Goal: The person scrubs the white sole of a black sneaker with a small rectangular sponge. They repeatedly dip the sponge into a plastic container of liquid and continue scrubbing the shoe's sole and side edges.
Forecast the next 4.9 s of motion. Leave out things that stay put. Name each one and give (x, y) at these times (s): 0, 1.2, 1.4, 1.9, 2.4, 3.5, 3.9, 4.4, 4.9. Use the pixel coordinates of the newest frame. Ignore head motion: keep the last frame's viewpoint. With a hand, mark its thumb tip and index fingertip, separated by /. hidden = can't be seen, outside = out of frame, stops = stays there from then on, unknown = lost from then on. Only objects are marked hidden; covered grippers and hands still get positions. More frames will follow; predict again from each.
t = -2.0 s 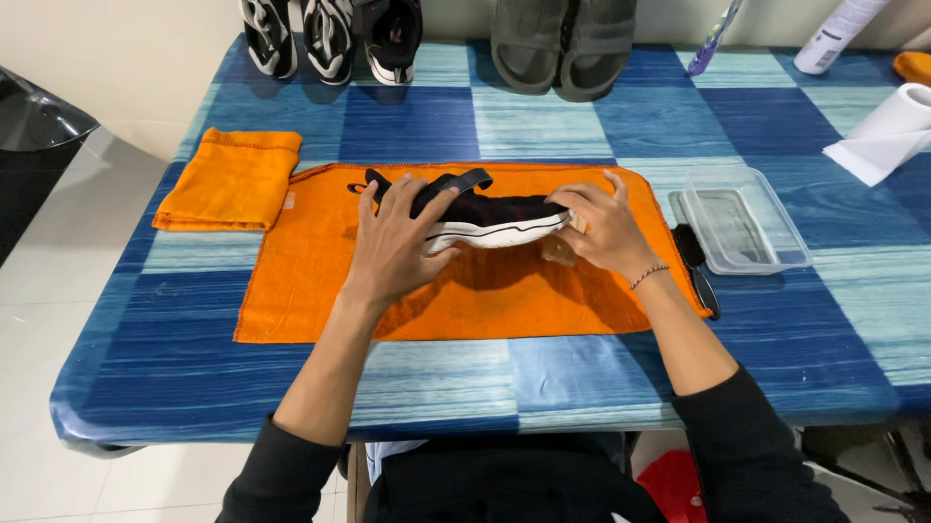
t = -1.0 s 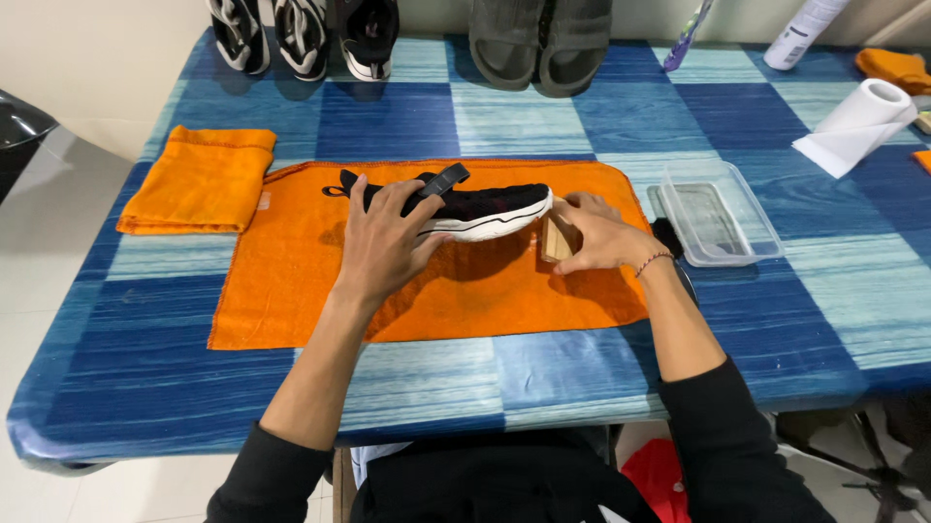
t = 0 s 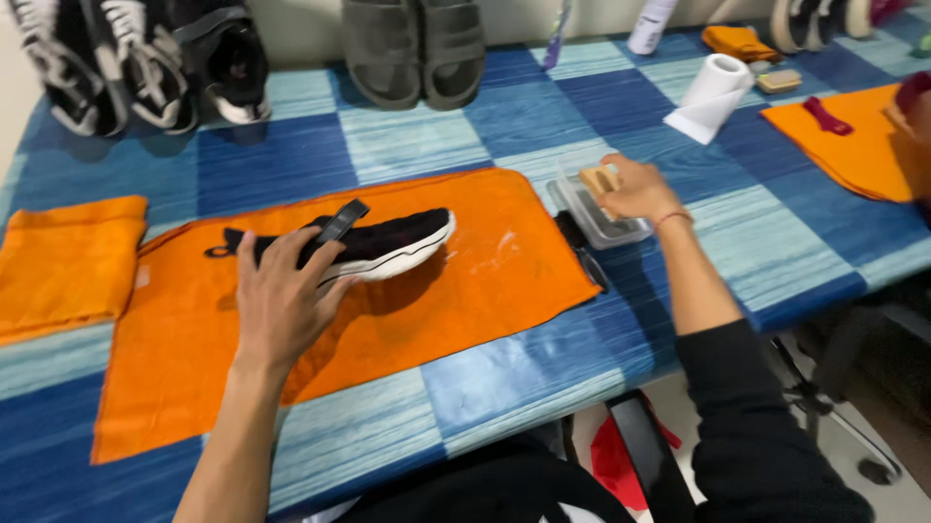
small wooden block scrub brush: (601, 187) (611, 177) (612, 174) (606, 174) (532, 180) (487, 181) (430, 238) (408, 249) (414, 232)
right hand: (597, 201)/(601, 156) (607, 187)/(626, 138) (605, 187)/(622, 141) (606, 192)/(613, 165) (527, 196)/(537, 164) (480, 205)/(489, 145) (456, 247)/(408, 222) (391, 284)/(404, 202) (403, 246)/(412, 201)

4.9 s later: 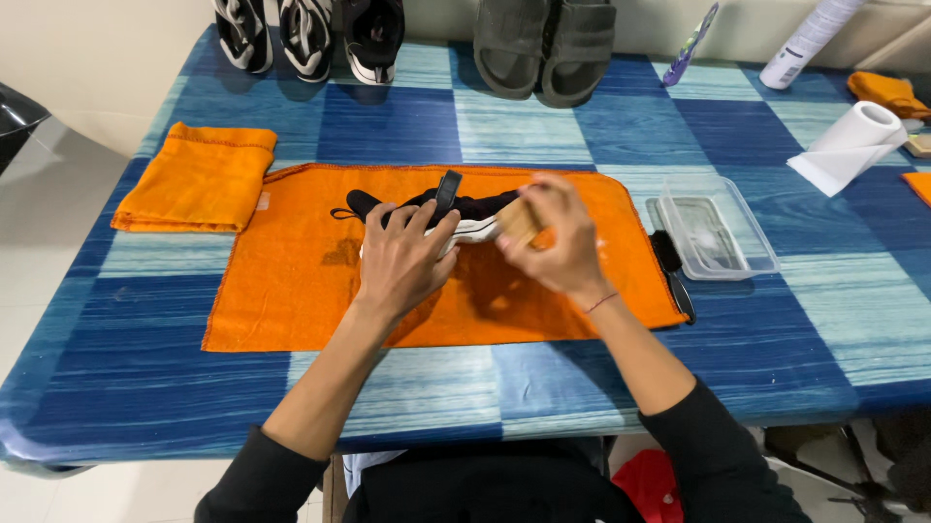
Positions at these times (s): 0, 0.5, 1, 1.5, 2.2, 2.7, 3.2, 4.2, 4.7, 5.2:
black sneaker with white sole and strap: (447, 216) (449, 215) (449, 215) (453, 213) (451, 215) (450, 218) (450, 228) (469, 237) (482, 231) (480, 236)
small wooden block scrub brush: (519, 221) (531, 210) (533, 205) (553, 195) (528, 223) (507, 229) (498, 238) (538, 210) (554, 205) (537, 222)
left hand: (453, 244)/(457, 216) (453, 238)/(454, 214) (454, 235)/(453, 213) (454, 235)/(451, 213) (454, 234)/(449, 214) (450, 237)/(447, 213) (450, 271)/(443, 219) (443, 300)/(464, 232) (462, 287)/(480, 233) (460, 292)/(474, 244)
right hand: (505, 232)/(526, 190) (515, 217)/(534, 184) (516, 216)/(537, 184) (534, 196)/(554, 177) (508, 240)/(518, 193) (488, 249)/(500, 200) (480, 255)/(490, 207) (519, 226)/(535, 185) (534, 220)/(552, 179) (519, 243)/(527, 195)

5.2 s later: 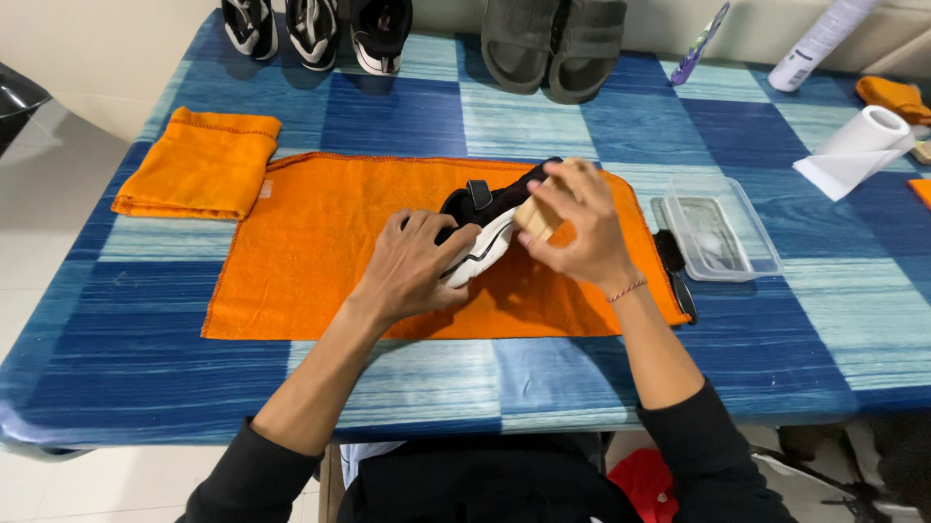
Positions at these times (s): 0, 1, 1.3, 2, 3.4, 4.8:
small wooden block scrub brush: (541, 214) (576, 179) (526, 221) (562, 185) (520, 230) (567, 184)
right hand: (522, 234)/(532, 186) (550, 197)/(568, 163) (507, 236)/(518, 189) (537, 209)/(552, 170) (497, 255)/(504, 207) (548, 197)/(566, 163)

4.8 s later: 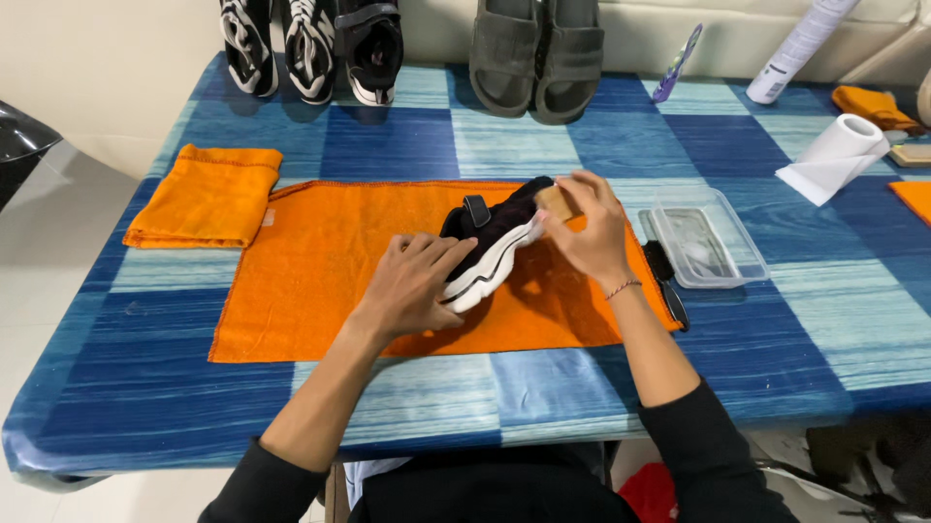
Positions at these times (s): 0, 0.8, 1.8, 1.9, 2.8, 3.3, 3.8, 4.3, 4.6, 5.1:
black sneaker with white sole and strap: (487, 244) (479, 224) stops
small wooden block scrub brush: (557, 202) (478, 273) (471, 266) (463, 279) (496, 240) (489, 268) (491, 264) (481, 275) (507, 238) (502, 249)
left hand: (453, 309)/(475, 242) (447, 296)/(461, 233) (459, 314)/(463, 242) (440, 282)/(462, 241) (458, 316)/(463, 239) (454, 308)/(463, 239) (452, 309)/(461, 240) (450, 302)/(460, 238) (454, 307)/(460, 236) (455, 308)/(456, 237)
right hand: (539, 215)/(556, 182) (460, 301)/(465, 249) (455, 292)/(462, 241) (449, 327)/(448, 273) (479, 261)/(493, 211) (470, 295)/(476, 245) (472, 287)/(480, 239) (462, 313)/(466, 260) (486, 261)/(496, 216) (481, 266)/(495, 224)

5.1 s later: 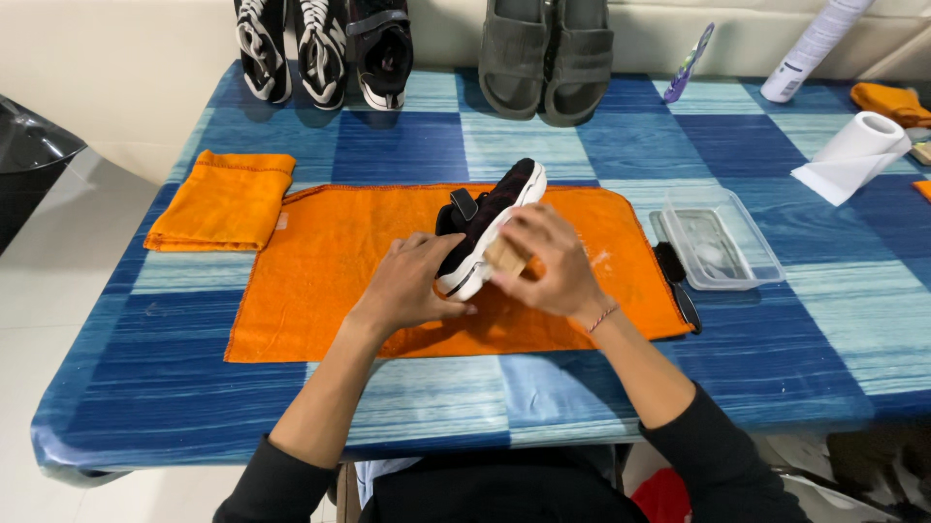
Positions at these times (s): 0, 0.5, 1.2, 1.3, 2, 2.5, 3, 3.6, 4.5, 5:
small wooden block scrub brush: (509, 251) (500, 265) (498, 262) (514, 236) (484, 281) (502, 258) (488, 269) (494, 271) (497, 260) (500, 254)
right hand: (489, 268)/(502, 226) (480, 285)/(489, 240) (477, 304)/(479, 256) (487, 267)/(499, 226) (466, 315)/(472, 264) (478, 291)/(484, 240) (465, 309)/(473, 256) (486, 313)/(470, 267) (480, 301)/(473, 255) (482, 296)/(475, 254)

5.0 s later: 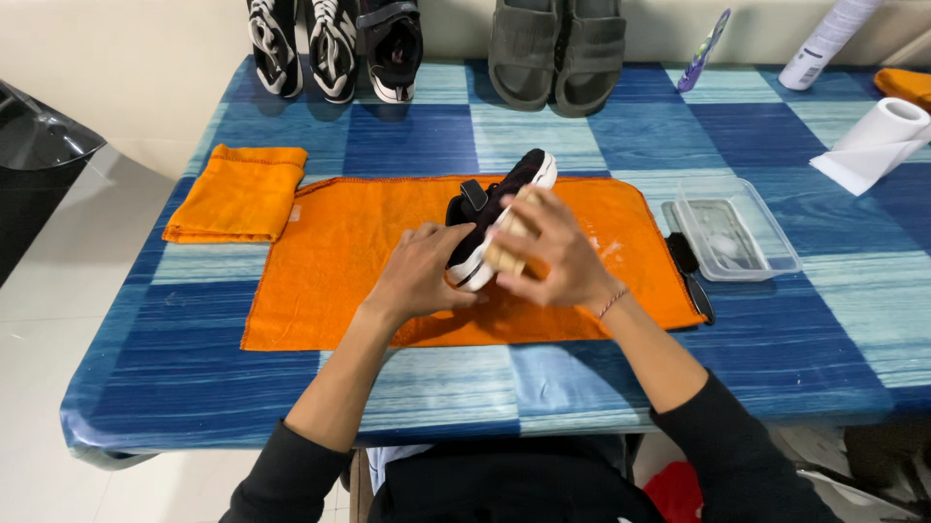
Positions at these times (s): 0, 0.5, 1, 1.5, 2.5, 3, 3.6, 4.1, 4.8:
small wooden block scrub brush: (511, 244) (507, 244) (510, 239) (512, 240) (520, 237) (520, 228) (497, 259) (484, 274) (500, 253)
right hand: (493, 286)/(486, 244) (488, 286)/(481, 244) (488, 280)/(485, 235) (488, 285)/(488, 239) (496, 266)/(504, 219) (499, 255)/(509, 211) (483, 287)/(480, 237) (469, 310)/(464, 260) (484, 296)/(474, 253)

